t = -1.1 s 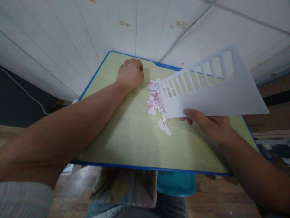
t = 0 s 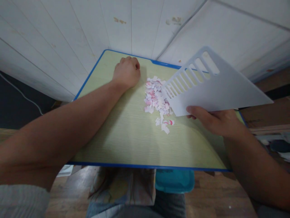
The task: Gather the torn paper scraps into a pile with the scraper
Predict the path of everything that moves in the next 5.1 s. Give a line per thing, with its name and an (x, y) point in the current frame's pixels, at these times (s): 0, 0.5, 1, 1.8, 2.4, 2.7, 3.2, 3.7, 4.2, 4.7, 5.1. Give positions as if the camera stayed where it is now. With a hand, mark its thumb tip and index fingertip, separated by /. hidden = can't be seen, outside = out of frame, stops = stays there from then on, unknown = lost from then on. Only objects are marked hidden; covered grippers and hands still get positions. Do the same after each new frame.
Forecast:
white slotted plastic scraper: (209, 88) (212, 87) (210, 87) (207, 91) (175, 123) (173, 129) (173, 128) (171, 127) (197, 85) (185, 96) (182, 112)
torn pink and white paper scraps: (156, 99) (156, 98) (156, 98) (154, 97) (158, 95) (159, 96) (160, 95) (162, 92) (162, 92) (156, 97) (158, 99)
left hand: (135, 70)/(141, 70) (135, 70)/(141, 71) (135, 69)/(140, 71) (134, 69)/(139, 71) (136, 69)/(141, 71) (136, 69)/(140, 70) (139, 69)/(141, 70) (136, 70)/(138, 71) (133, 74)/(138, 70) (132, 81)/(138, 76) (135, 82)/(141, 78)
right hand: (186, 110)/(193, 118) (185, 109)/(189, 118) (188, 107)/(195, 116) (183, 114)/(190, 123) (179, 149)/(183, 154) (179, 155)/(177, 156) (179, 155)/(176, 159) (177, 151)/(177, 151) (177, 107)/(182, 116) (173, 121)/(179, 123) (179, 139)/(189, 140)

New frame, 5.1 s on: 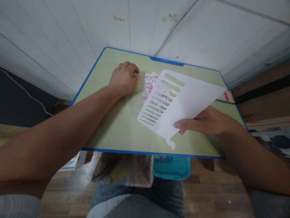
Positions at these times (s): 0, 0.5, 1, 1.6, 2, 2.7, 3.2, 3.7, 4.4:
white slotted plastic scraper: (176, 103) (170, 106) (167, 120) (221, 66) (186, 85) (191, 82) (196, 80) (185, 88) (171, 98)
right hand: (173, 127)/(182, 129) (173, 126)/(170, 121) (174, 139)/(170, 137) (183, 90)/(187, 103) (164, 107)/(173, 114) (170, 101)/(178, 112) (176, 102)/(185, 110) (180, 108)/(182, 100) (170, 114)/(171, 116)

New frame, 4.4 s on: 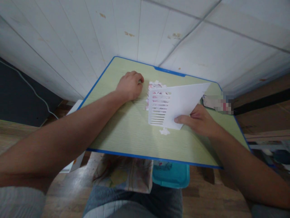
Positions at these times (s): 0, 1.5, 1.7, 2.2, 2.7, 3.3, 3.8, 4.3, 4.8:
white slotted plastic scraper: (173, 105) (177, 129) (177, 133) (209, 118) (242, 137) (224, 102) (215, 108) (191, 138) (190, 137)
left hand: (139, 85)/(143, 84) (140, 82)/(143, 82) (142, 81)/(143, 82) (148, 79)/(143, 82) (140, 80)/(143, 81) (139, 78)/(144, 75) (143, 79)/(146, 77) (152, 86)/(153, 74) (143, 81)/(146, 76)
right hand: (171, 121)/(173, 123) (183, 153)/(174, 141) (183, 156)/(173, 142) (189, 133)/(193, 139) (213, 135)/(216, 136) (197, 107)/(196, 116) (187, 113)/(187, 127) (167, 146)/(175, 165) (166, 146)/(169, 159)

